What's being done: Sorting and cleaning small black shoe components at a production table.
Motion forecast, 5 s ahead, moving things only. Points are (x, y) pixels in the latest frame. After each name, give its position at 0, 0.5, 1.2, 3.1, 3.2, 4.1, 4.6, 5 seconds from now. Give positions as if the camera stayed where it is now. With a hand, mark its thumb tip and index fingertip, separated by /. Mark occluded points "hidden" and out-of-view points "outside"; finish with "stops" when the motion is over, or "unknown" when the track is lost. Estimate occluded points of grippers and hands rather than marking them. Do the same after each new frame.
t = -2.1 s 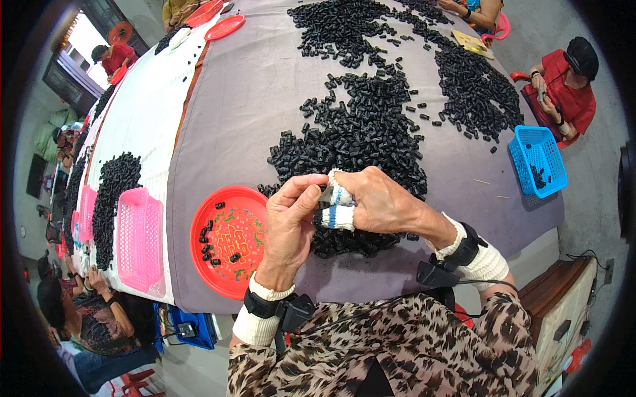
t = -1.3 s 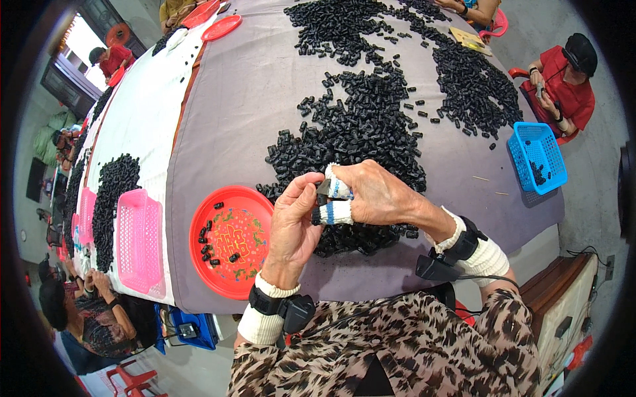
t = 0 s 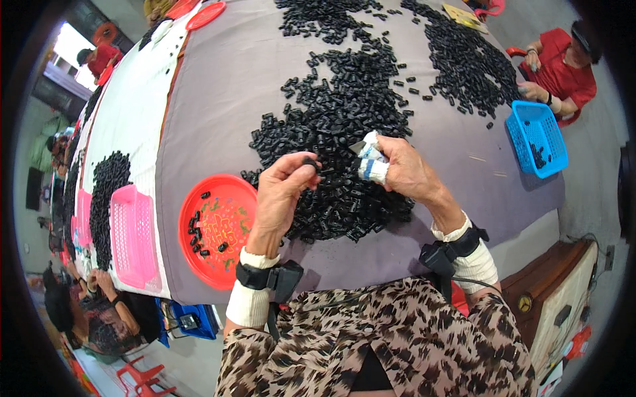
small metal trimming blade: (359, 148) (292, 158) (305, 150) (305, 180) (305, 179) (310, 168) stops
small black shoe component: (311, 163) (270, 180) (285, 176) (305, 192) (304, 192) (303, 181) (308, 184) (308, 186)
left hand: (312, 168)/(315, 156) (260, 187)/(260, 168) (276, 178)/(284, 155) (290, 183)/(298, 166) (290, 183)/(298, 166) (302, 186)/(300, 163) (294, 178)/(304, 160) (296, 178)/(303, 162)
right hand: (358, 167)/(360, 160) (284, 188)/(288, 173) (300, 182)/(304, 163) (311, 202)/(326, 184) (312, 202)/(326, 185) (309, 204)/(324, 179) (313, 200)/(328, 180) (313, 199)/(329, 179)

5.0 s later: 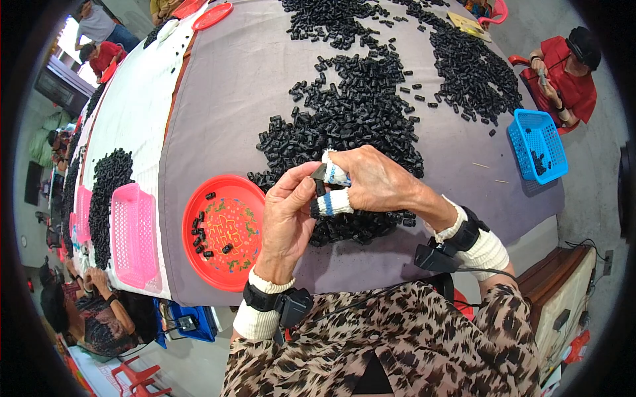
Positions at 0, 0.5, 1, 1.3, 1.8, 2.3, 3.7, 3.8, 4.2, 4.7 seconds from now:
small metal trimming blade: (320, 173) (321, 177) (333, 147) (387, 134) (387, 150) (317, 167) (330, 164) (338, 168) (343, 155) (350, 165)
small black shoe component: hidden hidden hidden hidden hidden (298, 175) (298, 178) (300, 177) (308, 176) (316, 175)
left hand: (307, 179)/(315, 163) (306, 177)/(315, 161) (243, 207)/(241, 197) (265, 204)/(261, 196) (350, 185)/(352, 178) (290, 172)/(287, 154) (280, 176)/(292, 159) (281, 177)/(291, 160) (303, 186)/(306, 165) (303, 170)/(308, 156)
right hand: (324, 200)/(339, 180) (326, 201)/(340, 182) (324, 176)/(340, 166) (380, 156)/(388, 161) (381, 170)/(390, 173) (303, 191)/(304, 168) (307, 193)/(316, 172) (311, 190)/(319, 168) (320, 175)/(323, 158) (321, 190)/(329, 163)

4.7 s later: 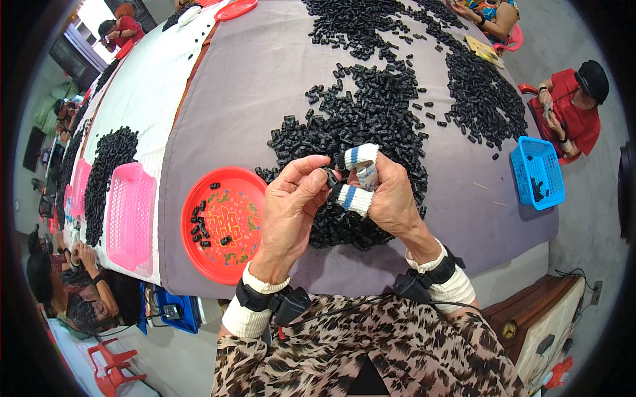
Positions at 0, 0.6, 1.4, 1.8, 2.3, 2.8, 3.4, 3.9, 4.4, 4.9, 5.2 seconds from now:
small metal trimming blade: (364, 171) (340, 168) (333, 178) (333, 179) (333, 183) (334, 179) (335, 182) (331, 170) (327, 167) (316, 179) (311, 184)
small black shoe component: (330, 177) (324, 187) (331, 191) (331, 191) (332, 194) (333, 194) (333, 195) (322, 182) (316, 182) (314, 192) (309, 197)
left hand: (319, 170)/(324, 158) (310, 181)/(319, 164) (316, 183)/(327, 166) (318, 183)/(327, 166) (321, 183)/(330, 166) (320, 186)/(329, 169) (321, 185)/(330, 171) (320, 184)/(321, 166) (308, 177)/(316, 162) (303, 183)/(312, 168) (300, 186)/(309, 172)
right hand: (333, 192)/(344, 166) (327, 202)/(342, 178) (334, 211)/(350, 189) (333, 211)/(350, 189) (335, 208)/(349, 189) (333, 214)/(348, 190) (332, 212)/(350, 192) (323, 203)/(341, 182) (316, 198)/(335, 178) (314, 208)/(332, 187) (311, 210)/(325, 190)

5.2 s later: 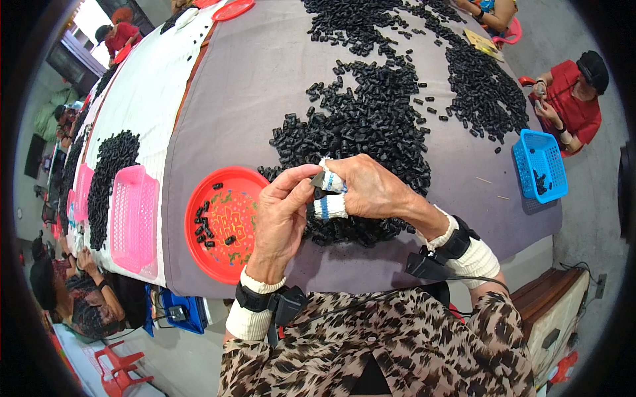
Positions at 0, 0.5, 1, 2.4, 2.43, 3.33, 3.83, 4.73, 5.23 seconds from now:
small metal trimming blade: (319, 179) (352, 141) (395, 154) (340, 168) (340, 169) (332, 165) (331, 168) (332, 173) (332, 179)
small black shoe component: hidden hidden hidden (323, 177) (321, 178) (318, 176) (324, 181) (329, 186) (330, 191)
left hand: (308, 181)/(317, 167) (236, 201)/(232, 191) (338, 198)/(327, 190) (307, 173)/(317, 167) (306, 172)/(316, 167) (303, 169)/(313, 153) (310, 174)/(319, 155) (316, 178)/(327, 159) (319, 181)/(330, 165)
right hand: (319, 205)/(334, 185) (359, 155)/(361, 158) (395, 172)/(397, 172) (332, 186)/(331, 173) (332, 187)/(331, 173) (321, 194)/(337, 173) (326, 201)/(344, 175) (332, 206)/(350, 182) (336, 202)/(350, 186)

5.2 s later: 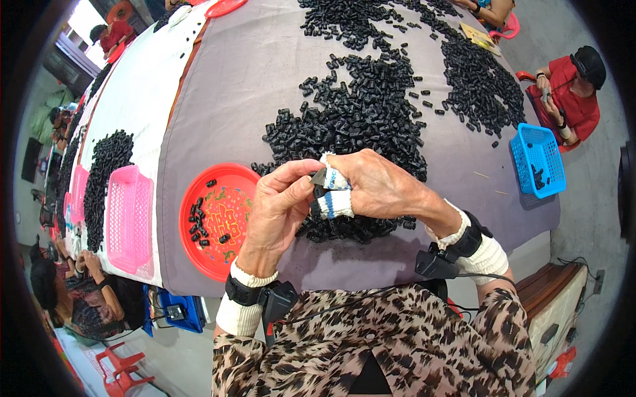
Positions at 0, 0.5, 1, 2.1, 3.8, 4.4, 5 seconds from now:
right hand: (324, 201)/(339, 184) (330, 202)/(339, 187) (326, 210)/(338, 187) (319, 216)/(337, 188) (325, 214)/(339, 190) (325, 209)/(339, 187) (318, 205)/(333, 181)

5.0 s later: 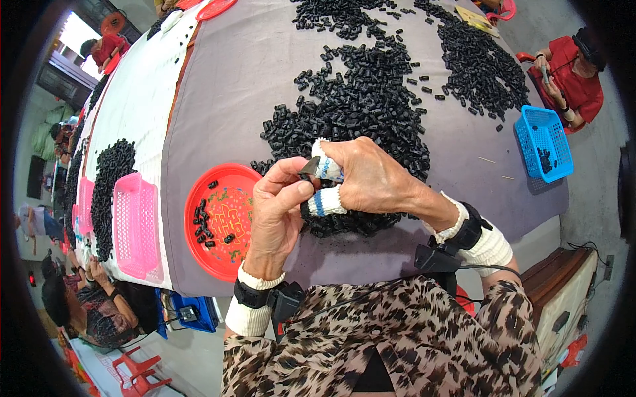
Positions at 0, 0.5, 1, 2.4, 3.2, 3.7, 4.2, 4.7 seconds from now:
small metal trimming blade: (311, 167) (313, 169) (314, 174) (382, 124) (378, 148) (333, 140) (304, 139) (304, 147)
small black shoe component: (307, 180) (311, 185) (313, 188) hidden (217, 222) stops
small black shoe component: hidden hidden hidden hidden (338, 169) (298, 166) (274, 162) (287, 163)
left hand: (299, 181)/(304, 160) (294, 176)/(306, 159) (296, 177)/(310, 161) (252, 193)/(249, 185) (334, 176)/(331, 170) (291, 175)/(291, 158) (255, 162)/(266, 137) (270, 160)/(283, 137)
right hand: (313, 202)/(329, 176) (317, 203)/(335, 178) (319, 205)/(335, 179) (385, 144)/(385, 145) (373, 169)/(383, 167) (315, 170)/(318, 158) (288, 175)/(295, 155) (297, 190)/(315, 160)

